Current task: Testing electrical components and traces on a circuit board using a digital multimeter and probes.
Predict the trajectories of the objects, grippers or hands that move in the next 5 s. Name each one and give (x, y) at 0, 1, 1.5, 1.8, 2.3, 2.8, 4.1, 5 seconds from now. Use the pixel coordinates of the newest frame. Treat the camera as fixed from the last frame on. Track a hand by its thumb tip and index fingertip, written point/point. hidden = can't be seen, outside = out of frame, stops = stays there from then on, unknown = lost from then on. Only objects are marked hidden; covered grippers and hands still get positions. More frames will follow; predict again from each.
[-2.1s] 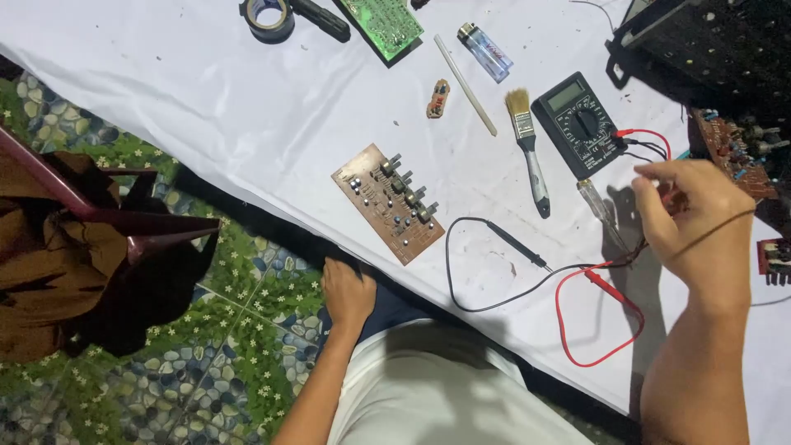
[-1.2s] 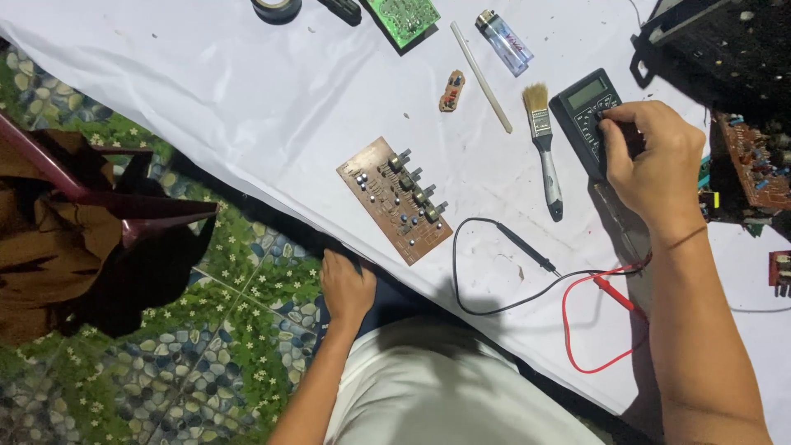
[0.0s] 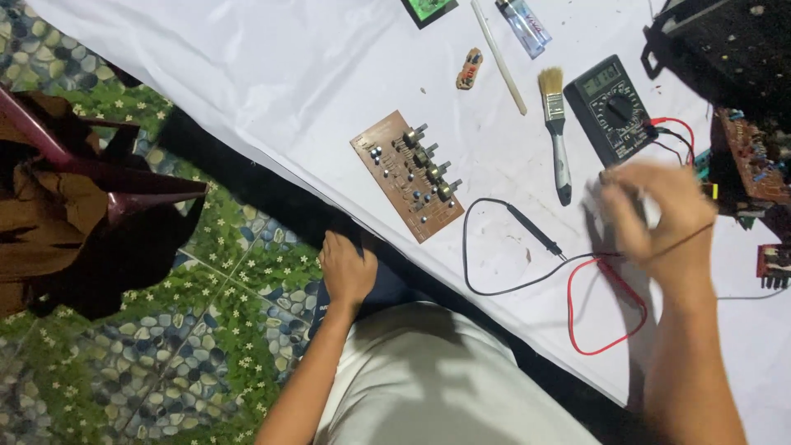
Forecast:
black multimeter probe: (534, 230) (418, 301) (407, 327) (401, 318) (367, 307) (380, 307) (365, 166) (363, 152)
red multimeter probe: (619, 282) (619, 282) (619, 282) (619, 282) (631, 299) (649, 315) (474, 117) (441, 105)
left hand: (361, 249)/(349, 247) (402, 284)/(406, 329) (413, 298)/(408, 365) (396, 283)/(395, 317) (372, 275)/(377, 307) (383, 272)/(386, 306) (347, 152)/(359, 163) (370, 125)/(372, 150)
right hand: (609, 186)/(614, 180) (434, 359)/(419, 340) (429, 359)/(419, 342) (438, 351)/(433, 318) (614, 282)/(616, 279) (664, 287)/(656, 281) (425, 106)/(434, 100) (400, 107)/(426, 122)

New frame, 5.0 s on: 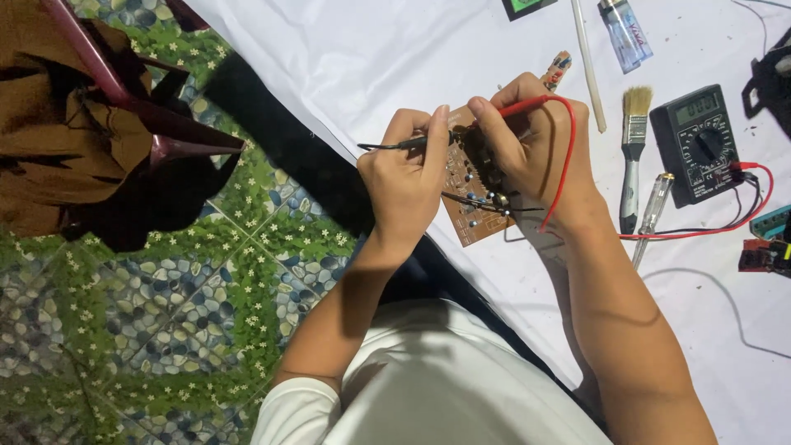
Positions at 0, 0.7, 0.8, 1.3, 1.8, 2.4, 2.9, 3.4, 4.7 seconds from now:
black multimeter probe: (423, 142) (420, 131) (420, 129) (429, 123) (424, 121) (428, 124) (438, 146) (439, 152) (436, 153)
red multimeter probe: (519, 108) (507, 70) (508, 69) (509, 67) (511, 65) (507, 80) (553, 139) (512, 173) (510, 164)
left hand: (444, 117)/(438, 144) (432, 102)/(424, 137) (431, 101)/(423, 138) (435, 95)/(425, 126) (426, 89)/(424, 121) (436, 94)/(430, 127) (460, 116)/(454, 139) stops
right hand: (474, 102)/(497, 123) (469, 76)/(485, 106) (470, 74)/(487, 103) (468, 76)/(485, 101) (468, 76)/(485, 101) (462, 93)/(479, 109) (513, 133)/(515, 138) (499, 174)/(497, 156) (490, 157)/(488, 149)

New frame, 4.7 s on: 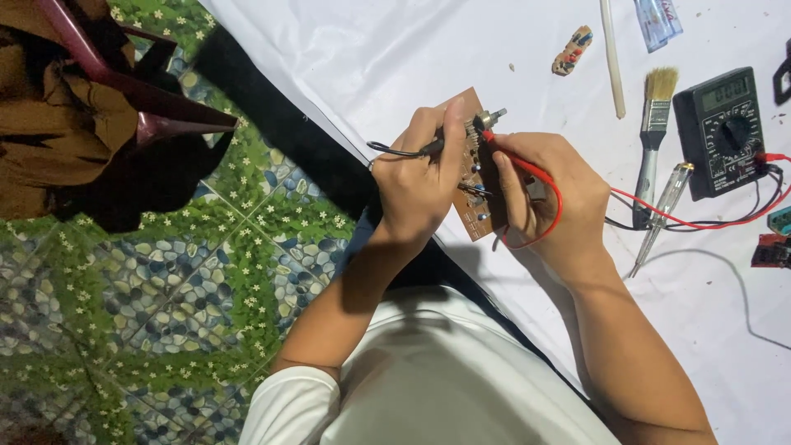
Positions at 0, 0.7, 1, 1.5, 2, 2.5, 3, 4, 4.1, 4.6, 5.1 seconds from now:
black multimeter probe: (438, 146) (450, 154) (451, 158) (450, 161) (445, 158) stops
red multimeter probe: (519, 162) (523, 155) (525, 154) (523, 152) (528, 151) (521, 148) (525, 127) stops
left hand: (459, 106)/(454, 129) (472, 115)/(471, 127) (478, 118)/(473, 128) (478, 120)/(470, 134) (466, 114)/(462, 133) (470, 116)/(467, 132) (467, 119)/(460, 131) (461, 114)/(464, 115) (464, 114)/(460, 121) (466, 118)/(457, 143) (466, 118)/(457, 143)
right hand: (496, 150)/(494, 141) (502, 148)/(501, 140) (502, 149)/(502, 139) (500, 146)/(500, 137) (508, 148)/(507, 138) (499, 145)/(499, 133) (495, 133)/(501, 126) (503, 129)/(506, 129) stops

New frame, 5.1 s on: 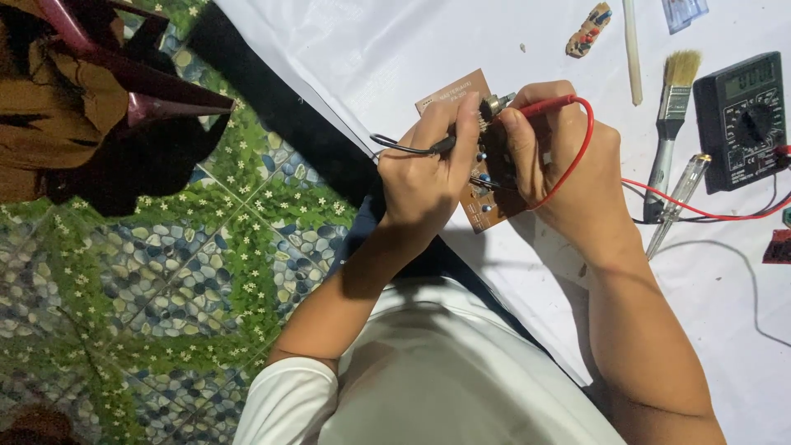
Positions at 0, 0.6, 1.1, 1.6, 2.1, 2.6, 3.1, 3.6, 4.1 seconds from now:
red multimeter probe: (539, 108) (542, 106) (541, 103) (542, 101) (526, 76) (533, 78) (564, 154) (523, 185) (512, 183)
right hand: (512, 114)/(521, 111) (516, 111)/(524, 108) (514, 110)/(523, 104) (513, 109)/(523, 106) (498, 96)/(525, 98) (504, 92)/(516, 96) (544, 141)/(541, 144) (504, 177)/(507, 165) (509, 169)/(503, 159)

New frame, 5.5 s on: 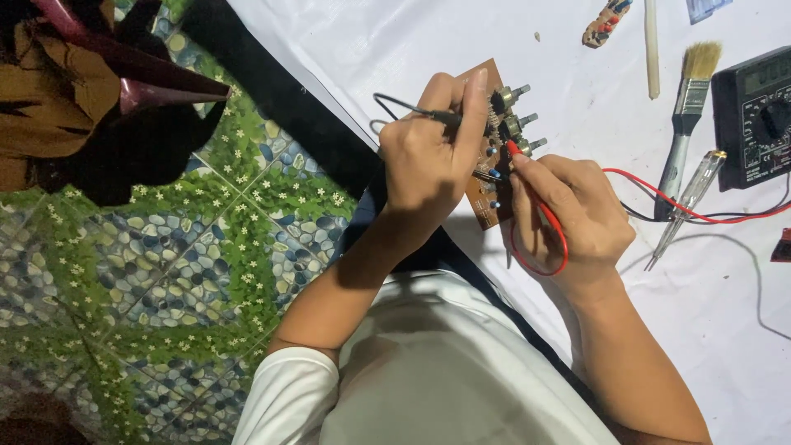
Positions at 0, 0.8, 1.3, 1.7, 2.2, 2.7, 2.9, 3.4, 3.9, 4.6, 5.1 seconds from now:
black multimeter probe: (450, 119) (476, 82) (478, 107) (471, 129) (470, 125) stops
left hand: (483, 86)/(469, 128) (504, 58)/(476, 89) (509, 75)/(468, 138) (504, 96)/(475, 137) (504, 91)/(471, 143) (500, 92)/(467, 146) (501, 90)/(468, 146) (494, 94)/(478, 132) (496, 94)/(472, 138) (496, 94)/(478, 128) (496, 96)/(479, 127)

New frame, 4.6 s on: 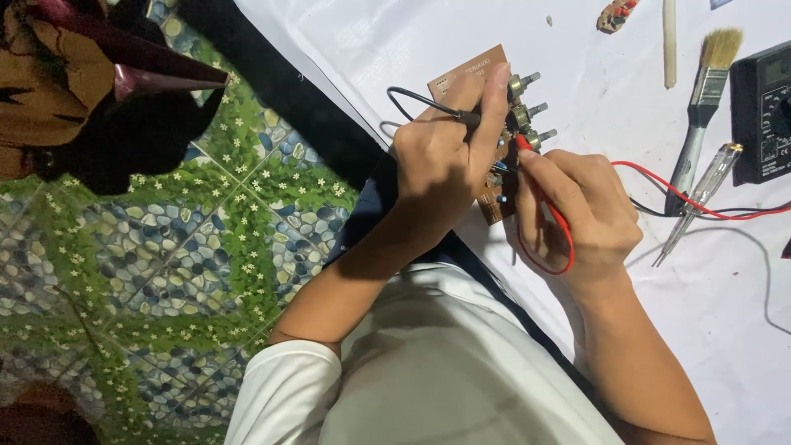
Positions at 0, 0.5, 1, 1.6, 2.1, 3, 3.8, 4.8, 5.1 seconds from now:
black multimeter probe: (472, 119) (472, 118) (466, 119) (483, 110) (485, 111) (491, 101) (491, 102) (491, 125) (491, 123)
left hand: (506, 83)/(486, 119) (507, 85)/(487, 119) (507, 86)/(491, 114) (519, 83)/(478, 142) (513, 84)/(490, 99) (524, 72)/(470, 150) (521, 76)/(473, 145) (524, 87)/(495, 125) (508, 89)/(505, 86)
right hand: (533, 162)/(527, 160) (532, 162)/(525, 160) (537, 162)/(530, 163) (536, 163)/(532, 162) (537, 163)/(532, 162) (537, 162)/(533, 164) (538, 161)/(533, 162) (544, 163)/(538, 167) (549, 166)/(539, 168)

